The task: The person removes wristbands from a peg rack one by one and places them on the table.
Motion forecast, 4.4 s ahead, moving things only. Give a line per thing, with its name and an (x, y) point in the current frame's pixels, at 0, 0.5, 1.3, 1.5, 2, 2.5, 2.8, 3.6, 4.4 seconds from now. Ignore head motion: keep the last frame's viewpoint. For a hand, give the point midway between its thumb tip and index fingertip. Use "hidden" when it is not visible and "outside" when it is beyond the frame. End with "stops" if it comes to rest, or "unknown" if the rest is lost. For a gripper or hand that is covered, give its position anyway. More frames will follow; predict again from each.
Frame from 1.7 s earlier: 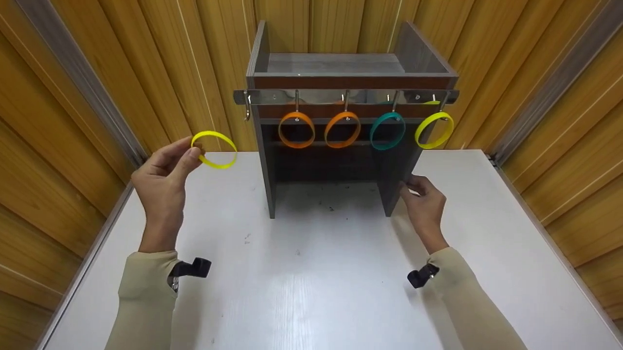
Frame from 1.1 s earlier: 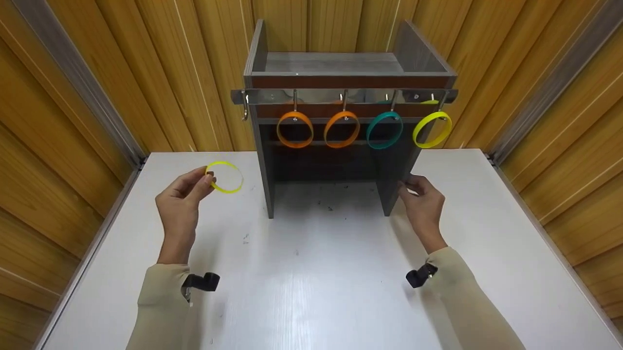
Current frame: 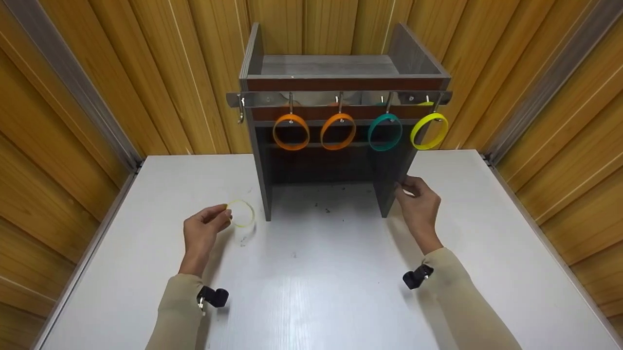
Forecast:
yellow wristband: (239, 214) (242, 223) stops
left hand: (233, 213) (236, 221) (236, 226) (236, 222) (238, 198) (249, 178) (258, 165) (277, 145) (280, 140)

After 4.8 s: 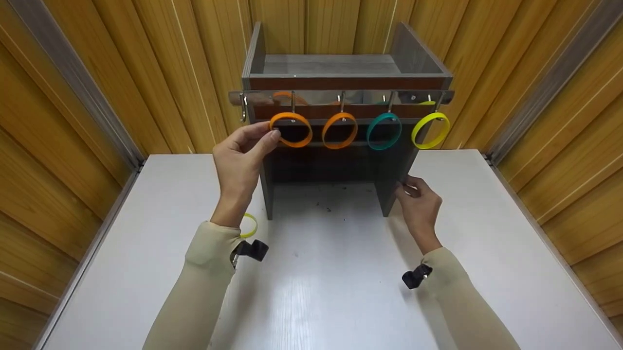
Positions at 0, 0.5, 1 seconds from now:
orange wristband: (290, 129) (282, 133) (268, 143)
left hand: (279, 133) (270, 137) (257, 149)

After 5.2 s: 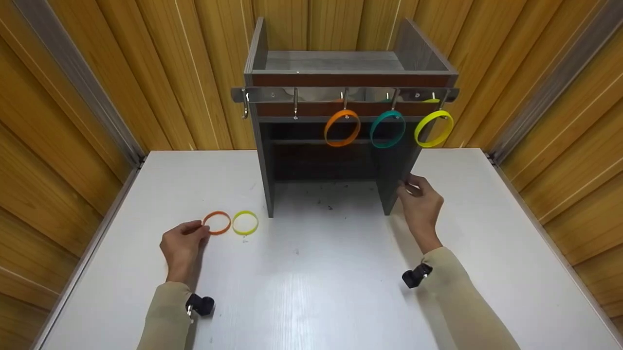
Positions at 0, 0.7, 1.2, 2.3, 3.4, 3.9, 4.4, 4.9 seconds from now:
left hand: (210, 229) (227, 201) (250, 183) (273, 176) stops
right hand: (407, 184) (407, 184) (407, 184) (407, 184) (408, 184) (408, 181) (427, 165) (443, 149)

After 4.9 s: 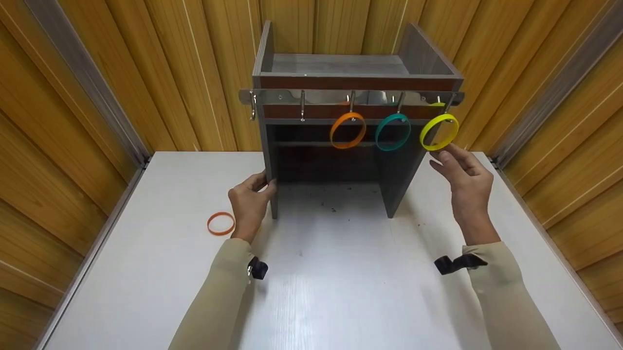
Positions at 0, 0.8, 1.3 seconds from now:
right hand: (448, 152) (455, 143) (466, 135)

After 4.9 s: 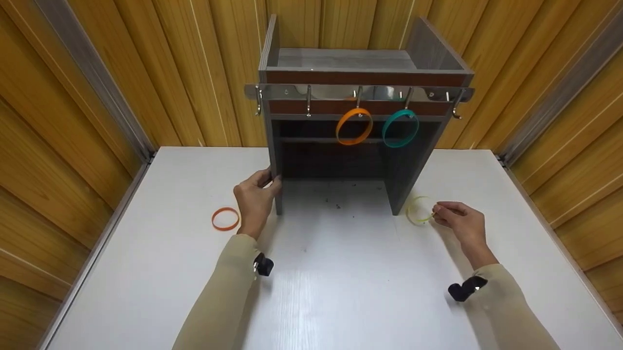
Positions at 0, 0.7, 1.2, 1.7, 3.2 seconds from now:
right hand: (441, 210) (437, 217) (440, 212) (443, 189) (425, 150)

